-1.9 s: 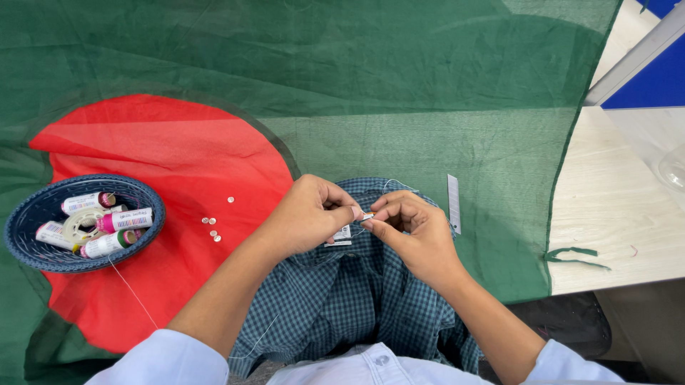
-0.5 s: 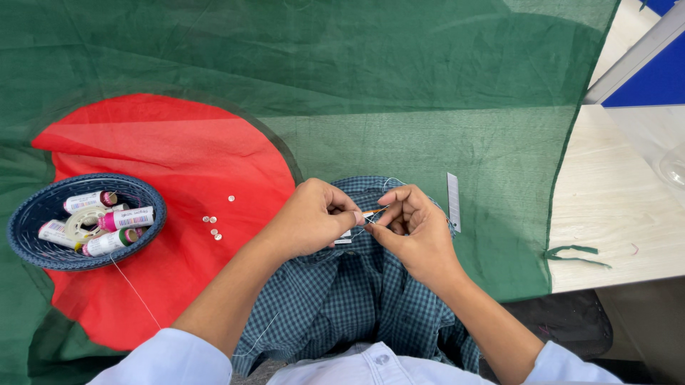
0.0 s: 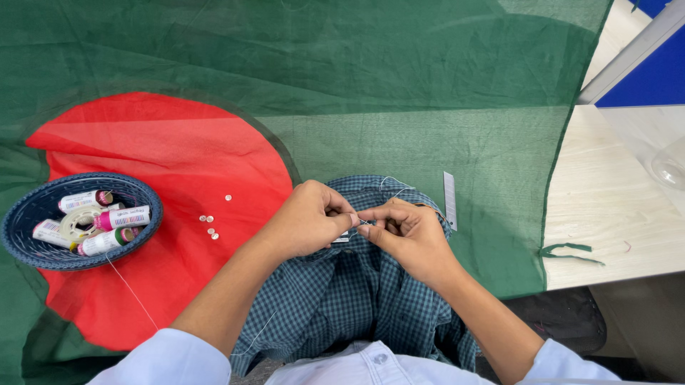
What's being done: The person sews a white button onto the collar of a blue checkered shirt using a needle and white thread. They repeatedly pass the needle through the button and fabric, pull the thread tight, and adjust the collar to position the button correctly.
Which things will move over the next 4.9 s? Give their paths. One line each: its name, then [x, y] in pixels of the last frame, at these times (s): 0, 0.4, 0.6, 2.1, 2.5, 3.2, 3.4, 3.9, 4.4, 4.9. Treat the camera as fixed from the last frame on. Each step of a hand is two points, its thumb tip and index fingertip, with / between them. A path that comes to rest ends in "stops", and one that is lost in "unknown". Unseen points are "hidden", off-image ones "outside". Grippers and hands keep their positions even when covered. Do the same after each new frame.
sewing needle: [359, 220] [352, 210] [343, 196] [355, 140] [365, 141] [370, 161] [384, 175] [382, 188] [378, 196] [373, 199]
white thread: [369, 219] [365, 211] [366, 203] [367, 175] [374, 155] [385, 159] [395, 158] [381, 186] [381, 194] [376, 204]
left hand: [353, 218]/[356, 224] [351, 205]/[354, 211] [339, 194]/[342, 199] [348, 141]/[355, 145] [361, 138]/[367, 140] [367, 159]/[371, 163] [382, 175]/[385, 182] [378, 186]/[379, 194] [374, 194]/[370, 205] [370, 195]/[370, 204]
right hand: [365, 231]/[363, 221] [378, 217]/[378, 220] [388, 212]/[390, 215] [428, 150]/[411, 141] [383, 168]/[374, 171] [409, 161]/[399, 169] [418, 141]/[408, 147] [384, 197]/[381, 191] [382, 205]/[399, 212] [383, 208]/[391, 208]

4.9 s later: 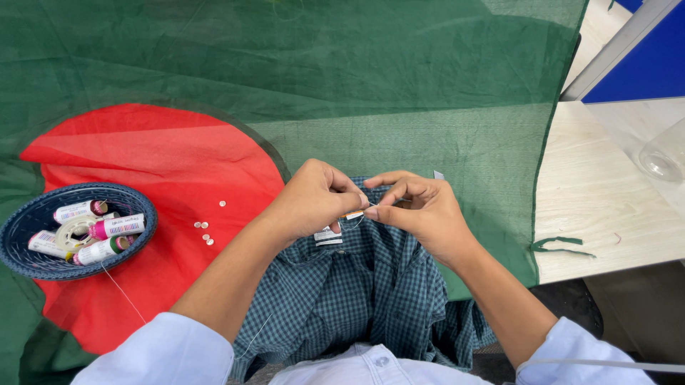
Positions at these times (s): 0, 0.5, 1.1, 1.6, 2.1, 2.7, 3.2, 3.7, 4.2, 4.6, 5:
sewing needle: [366, 203] [361, 190] [351, 187] [358, 183] [339, 180] [274, 192] [238, 161] hidden hidden hidden hidden
white thread: [369, 207] [372, 192] [362, 195] [372, 188] [389, 169] [400, 151] [384, 151] [403, 142] [399, 160] [411, 144] [424, 139]
left hand: [363, 199]/[363, 209] [356, 189]/[358, 194] [344, 185]/[349, 190] [352, 181]/[355, 183] [336, 178]/[339, 183] [274, 167]/[277, 164] [228, 167]/[227, 164] [402, 147]/[404, 134] [391, 162]/[387, 172] [359, 159]/[360, 171] [336, 163]/[332, 175]
right hand: [377, 212]/[384, 211] [391, 191]/[396, 179] [379, 208]/[371, 205] [390, 192]/[390, 200] [456, 159]/[454, 159] [553, 145]/[550, 143] [556, 144]/[551, 143] [413, 147]/[407, 143] [415, 166]/[412, 162] [467, 133]/[463, 136] [517, 120]/[511, 122]

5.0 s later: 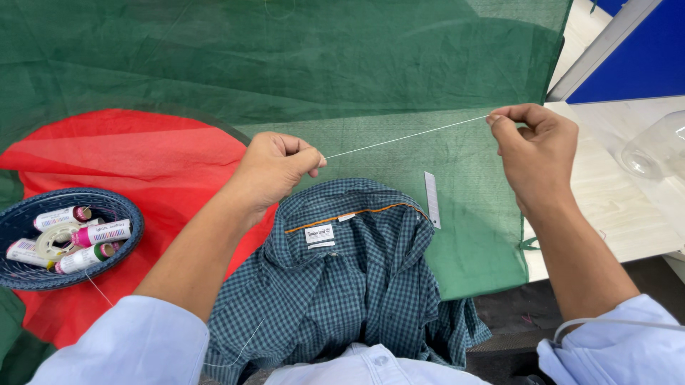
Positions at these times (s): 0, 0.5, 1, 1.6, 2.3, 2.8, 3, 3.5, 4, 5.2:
sewing needle: hidden [300, 162] [267, 164] [269, 158] [330, 164] [339, 154] [348, 145] [352, 152] [345, 162] [229, 155]
white thread: [407, 137] [421, 137] [413, 143] [343, 198] [336, 165] [346, 170] [365, 171] [368, 177] [371, 194] [343, 160]
left hand: [322, 161]/[318, 173] [295, 163]/[294, 170] [261, 164]/[262, 170] [264, 157]/[271, 167] [320, 165]/[326, 176] [324, 154]/[330, 165] [323, 157]/[327, 171] [351, 169]/[355, 163] [326, 165]/[328, 164] [226, 155]/[225, 155]
right hand: [495, 117]/[490, 119] [548, 115]/[546, 117] [567, 124]/[567, 127] [419, 159]/[430, 131] [348, 158]/[342, 162] [358, 147]/[349, 153] [361, 143]/[353, 148] [360, 150]/[355, 158] [362, 167]/[355, 171] [461, 159]/[470, 145]

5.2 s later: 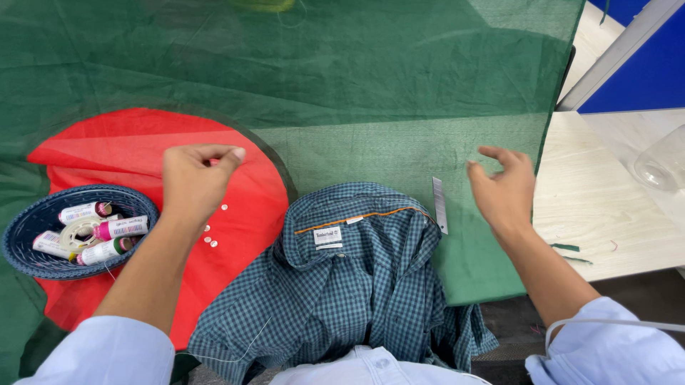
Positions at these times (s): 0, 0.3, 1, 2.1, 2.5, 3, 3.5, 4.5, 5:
sewing needle: [242, 154] [345, 171] [368, 167] [437, 207] [411, 191] [416, 172] [409, 170] [404, 205] [435, 190]
white thread: [353, 163] [357, 191] [349, 204] [419, 192] [383, 184] [372, 178] [373, 170] [394, 185] [396, 201]
left hand: [239, 153]/[238, 154] [339, 178]/[343, 169] [334, 167]/[314, 109] [348, 230]/[345, 225] [389, 223]/[392, 214] [360, 203]/[370, 220] [358, 204]/[371, 208] [311, 295]/[344, 247] [314, 232]/[295, 231]
right hand: [473, 166]/[482, 151] [361, 168]/[344, 156] [385, 173]/[374, 180] [440, 209]/[440, 211] [415, 201]/[411, 203] [417, 180]/[411, 186] [412, 178]/[409, 185] [406, 211]/[402, 218] [436, 194]/[434, 200]

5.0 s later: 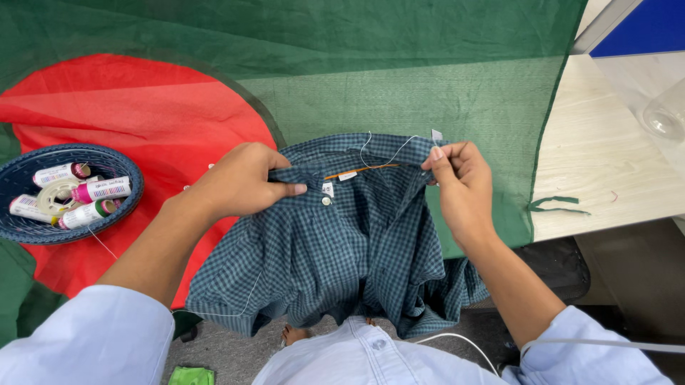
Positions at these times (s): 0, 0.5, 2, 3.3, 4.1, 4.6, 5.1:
blue checkered shirt: [340, 237] [334, 238] [333, 239] [327, 249] stops
sewing needle: [435, 144] [383, 152] [355, 170] [331, 181] [339, 180] stops
white thread: [391, 157] [369, 142] [383, 137] [382, 154] [373, 149] stops
left hand: [301, 193]/[281, 193] [300, 139]/[296, 158] [324, 134]/[312, 153] [302, 188]/[298, 183] [312, 202]/[301, 199] [317, 207]/[310, 207] [319, 203]/[307, 205]
right hand: [435, 149]/[433, 156] [394, 150]/[390, 157] [354, 176]/[363, 185] [330, 184]/[349, 188] [333, 184]/[355, 189] stops

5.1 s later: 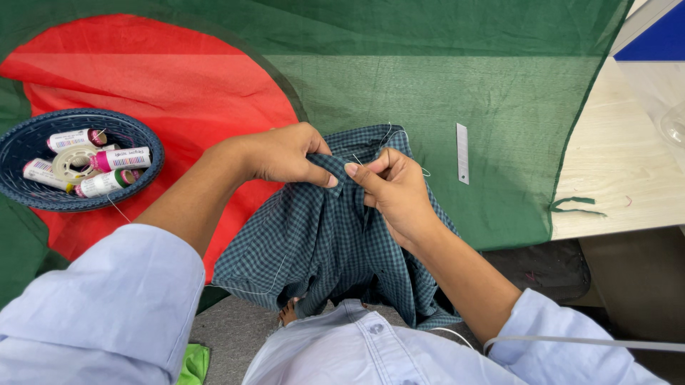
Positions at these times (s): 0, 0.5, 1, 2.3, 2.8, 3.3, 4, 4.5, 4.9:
white thread: [396, 133] [391, 131] [395, 130] [409, 166] stops
small white button: [217, 172] [217, 172] [217, 172] [217, 172] [217, 172] [220, 173] [216, 175] [220, 180] [228, 185]
left hand: [332, 186]/[320, 187] [335, 188]/[323, 153] [336, 189]/[323, 183] [215, 165]/[213, 161] [215, 170]/[212, 167] [215, 171]/[217, 174] [209, 181]/[218, 177] [216, 180]/[222, 182] [227, 184]/[221, 189]
right hand: [351, 166]/[373, 171] [354, 164]/[373, 168] [355, 161]/[374, 168] [341, 169]/[360, 174] stops

